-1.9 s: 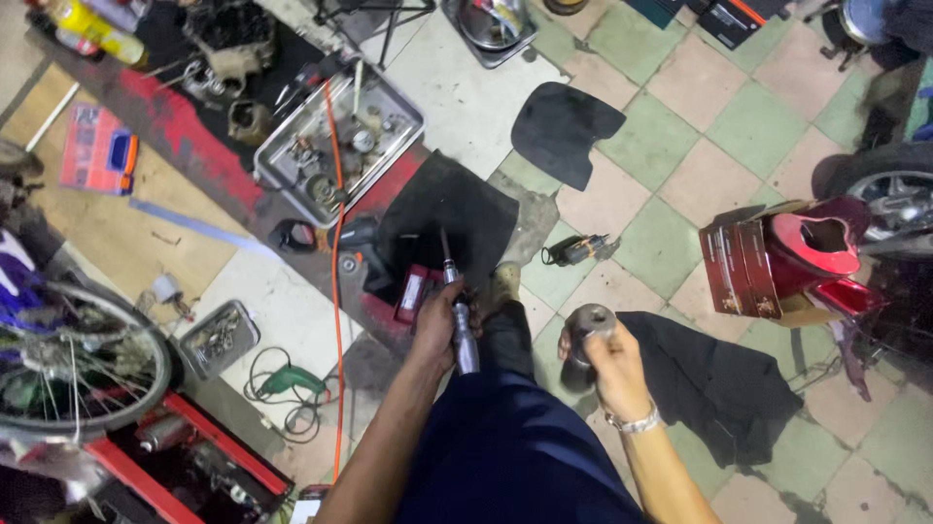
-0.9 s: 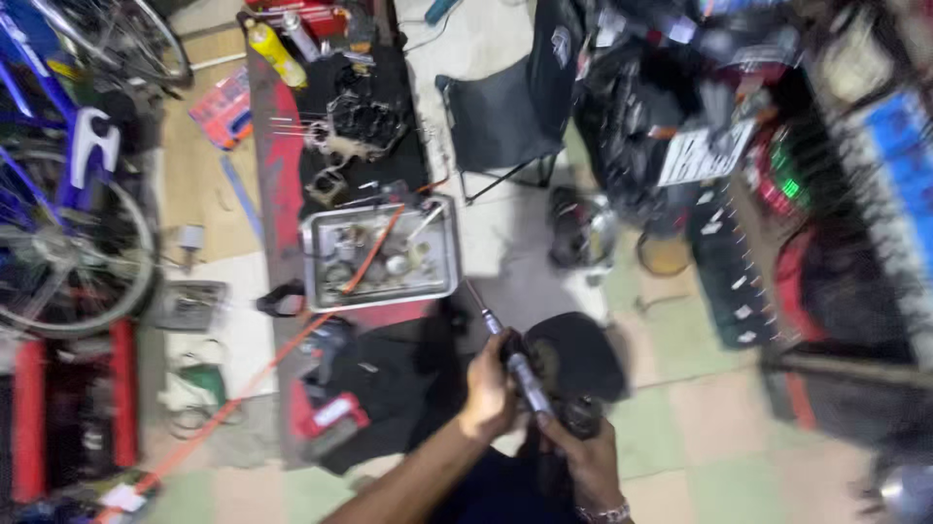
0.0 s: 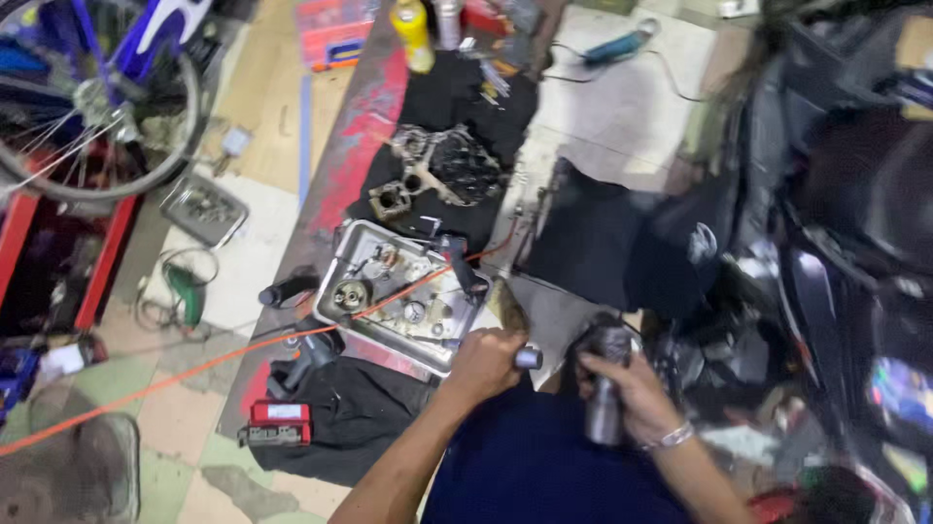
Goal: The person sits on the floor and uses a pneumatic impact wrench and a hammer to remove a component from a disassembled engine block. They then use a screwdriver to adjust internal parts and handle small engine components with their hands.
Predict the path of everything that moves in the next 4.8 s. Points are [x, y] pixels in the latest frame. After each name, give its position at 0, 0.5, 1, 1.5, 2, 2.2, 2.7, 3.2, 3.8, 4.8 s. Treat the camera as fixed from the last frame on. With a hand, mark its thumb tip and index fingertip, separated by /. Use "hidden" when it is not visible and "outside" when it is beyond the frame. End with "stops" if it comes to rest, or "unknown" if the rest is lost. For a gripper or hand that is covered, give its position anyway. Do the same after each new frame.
silver manual impact screwdriver: [513, 354] [484, 202] [466, 171] [486, 112] [478, 102] [477, 100] [466, 102] [479, 91] [496, 85] [493, 82]
heavy dark steel cylinder (makeshift hammer): [606, 381] [618, 158] [575, 126] [556, 132] [560, 143] [559, 138] [557, 131] [560, 138] [580, 73] [532, 48]
left hand: [518, 362]/[520, 344] [506, 181]/[494, 194] [466, 150]/[475, 166] [484, 86]/[486, 102] [477, 79]/[483, 97] [477, 77]/[483, 96] [462, 77]/[467, 98] [501, 76]/[485, 86] [497, 58]/[496, 75] [509, 70]/[494, 54]
right hand: [584, 362]/[585, 354] [598, 172]/[602, 181] [596, 125]/[583, 128] [573, 137]/[568, 144] [581, 140]/[572, 144] [580, 137]/[573, 141] [579, 141]/[573, 140] [583, 141]/[582, 142] [598, 93]/[572, 94] [554, 71]/[532, 32]

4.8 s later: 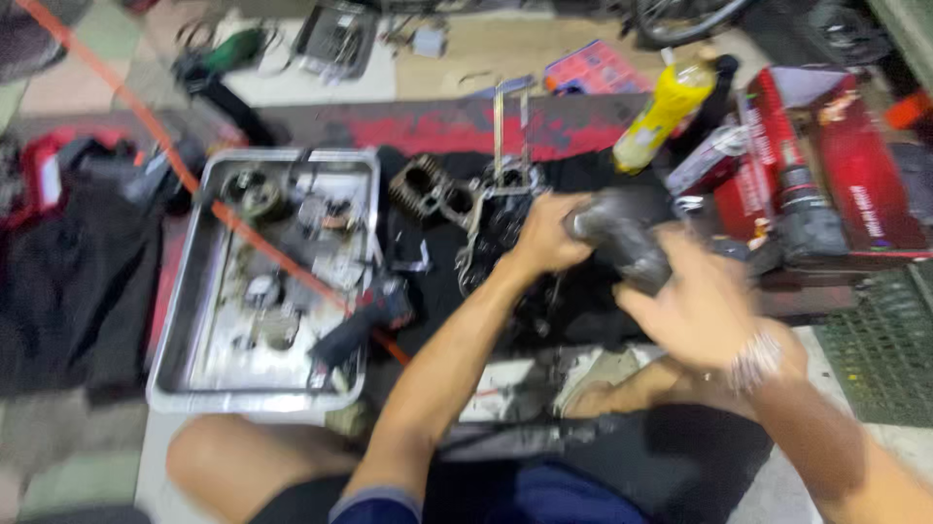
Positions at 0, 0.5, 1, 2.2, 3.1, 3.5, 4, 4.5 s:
silver manual impact screwdriver: [571, 226] [562, 236] [569, 238] [563, 236] [569, 217] [553, 232] [568, 255] [559, 251]
heavy dark steel cylinder (makeshift hammer): [630, 245] [607, 276] [577, 262] [606, 257] [606, 257] [606, 257] [563, 273] [699, 287]
left hand: [597, 237]/[605, 207] [604, 226]/[579, 235] [560, 253]/[577, 222] [615, 241]/[616, 230] [604, 199]/[606, 197] [604, 208]/[596, 202] [603, 234]/[592, 234] [601, 237]/[569, 248]
right hand: [625, 295]/[657, 237] [593, 301]/[613, 292] [562, 293]/[582, 272] [483, 272]/[486, 244] [514, 244]/[511, 252] [524, 233]/[532, 214] [555, 303]/[580, 282] [643, 338]/[671, 302]

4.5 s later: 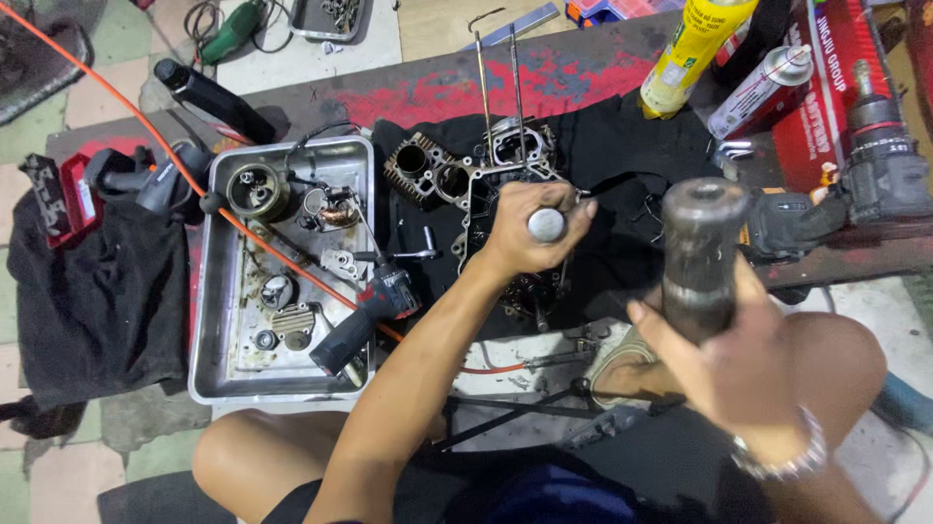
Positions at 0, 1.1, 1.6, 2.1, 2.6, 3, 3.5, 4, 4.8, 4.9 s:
silver manual impact screwdriver: [544, 224] [554, 219] [531, 230] [527, 227] [514, 226] [502, 202] [507, 217] [555, 220] [536, 205] [533, 219]
heavy dark steel cylinder (makeshift hammer): [701, 259] [647, 236] [585, 233] [616, 254] stops
left hand: [590, 205]/[554, 220] [605, 211]/[568, 222] [557, 188]/[539, 206] [593, 212]/[569, 197] [499, 231]/[492, 202] [519, 199]/[481, 227] [521, 245]/[522, 192] [565, 237]/[574, 190] [549, 210]/[549, 167] [554, 236]/[561, 193]
right hand: [634, 320]/[670, 278] [632, 278]/[659, 268] [580, 265]/[608, 243] [538, 231]/[512, 223] [528, 197]/[506, 182] [511, 186]/[492, 183] [531, 182]/[490, 211] [569, 240]/[593, 205] [555, 231]/[546, 193] [559, 231]/[534, 191]

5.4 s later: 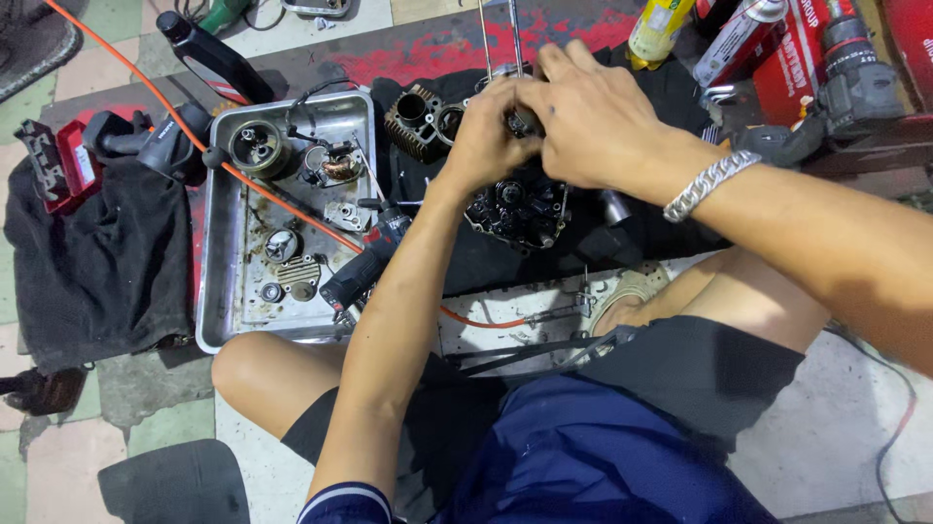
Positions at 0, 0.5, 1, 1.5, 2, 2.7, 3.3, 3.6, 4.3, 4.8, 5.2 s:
silver manual impact screwdriver: [522, 119] [598, 110] [669, 30] [643, 120] [636, 108] [636, 112] [623, 123] [623, 124] [626, 120] [624, 130] [630, 139]
small dark engine screw: hidden hidden hidden hidden hidden hidden hidden hidden hidden [410, 162] [423, 254]
left hand: [540, 141]/[541, 98] [524, 158]/[519, 137] [524, 153]/[517, 146] [512, 146]/[505, 150] [510, 149]/[502, 152] [503, 155]/[497, 152] [509, 157]/[496, 160] [505, 164]/[496, 150] [507, 157]/[494, 161] [425, 158]/[415, 165] [432, 250]/[423, 251]
right hand: [540, 141]/[526, 86] [589, 129]/[592, 98] [661, 24]/[666, 14] [630, 53]/[630, 95] [618, 39]/[620, 86] [623, 39]/[619, 86] [617, 45]/[611, 85] [616, 46]/[613, 84] [621, 43]/[615, 82] [621, 53]/[620, 84] [630, 72]/[629, 102]

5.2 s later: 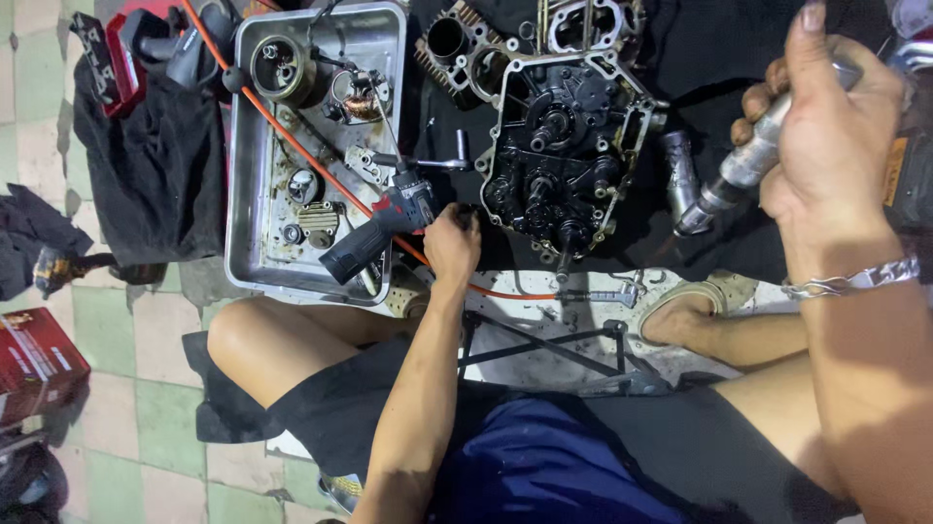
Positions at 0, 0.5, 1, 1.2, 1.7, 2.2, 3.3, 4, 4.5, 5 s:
silver manual impact screwdriver: [765, 143] [759, 176] [491, 216] [416, 202] [458, 152] [445, 116] [517, 196] [543, 213] [586, 218] [599, 171]
heavy dark steel cylinder (makeshift hammer): [684, 182] [684, 182] [684, 182] [686, 174] [677, 181] [680, 182] [683, 183] [705, 178] [636, 355] [673, 255]
small dark engine screw: [465, 215] hidden hidden hidden hidden hidden hidden hidden [469, 243] [469, 243]
left hand: [476, 214]/[466, 210] [527, 207]/[530, 162] [572, 214]/[551, 227] [446, 157]/[447, 187] [515, 121]/[505, 146] [480, 79]/[476, 110] [596, 172]/[554, 189] [617, 161]/[571, 193] [650, 192]/[606, 204] [621, 155]/[588, 152]
right hand: [807, 24]/[787, 74] [823, 53]/[777, 130] [696, 168]/[728, 163] [664, 219]/[702, 187] [674, 234]/[707, 186] [668, 236]/[709, 187] [678, 229]/[710, 188] [687, 201]/[713, 200] [612, 347]/[670, 310] [645, 318]/[704, 267]

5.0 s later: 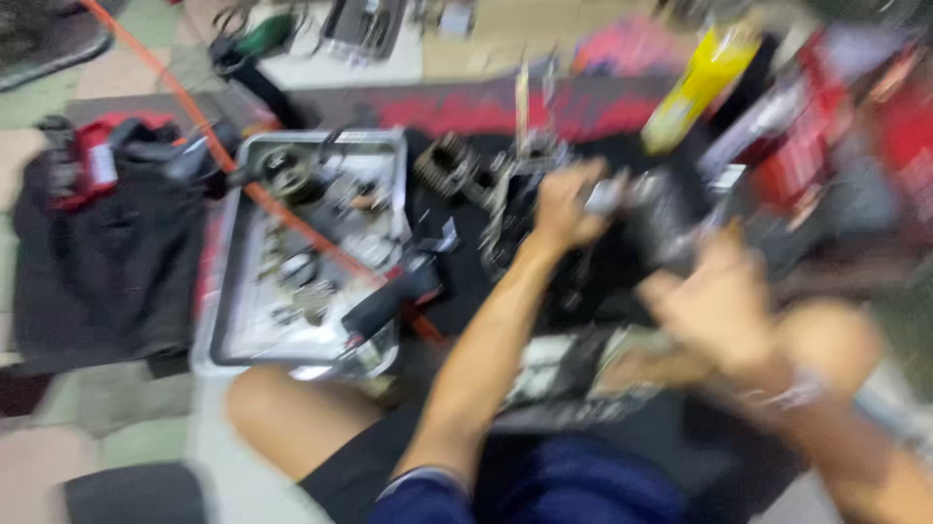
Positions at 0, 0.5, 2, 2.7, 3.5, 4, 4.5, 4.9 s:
silver manual impact screwdriver: [598, 196] [578, 213] [561, 205] [650, 247] [586, 203] [581, 192] [588, 190] [595, 197]
heavy dark steel cylinder (makeshift hammer): [663, 221] [619, 232] [654, 255] [725, 260] [609, 247] [606, 245] [610, 247] [735, 208]
left hand: [609, 187]/[593, 184] [614, 177]/[599, 192] [598, 172]/[579, 194] [637, 233]/[622, 218] [631, 208]/[596, 211] [614, 168]/[593, 193] [636, 178]/[602, 193] [636, 184]/[606, 199]
right hand: [645, 278]/[671, 239] [616, 268]/[636, 253] [669, 295]/[686, 251] [654, 285]/[674, 242] [603, 275]/[624, 263] [597, 272]/[621, 262] [605, 273]/[622, 268] [703, 261]/[730, 228]

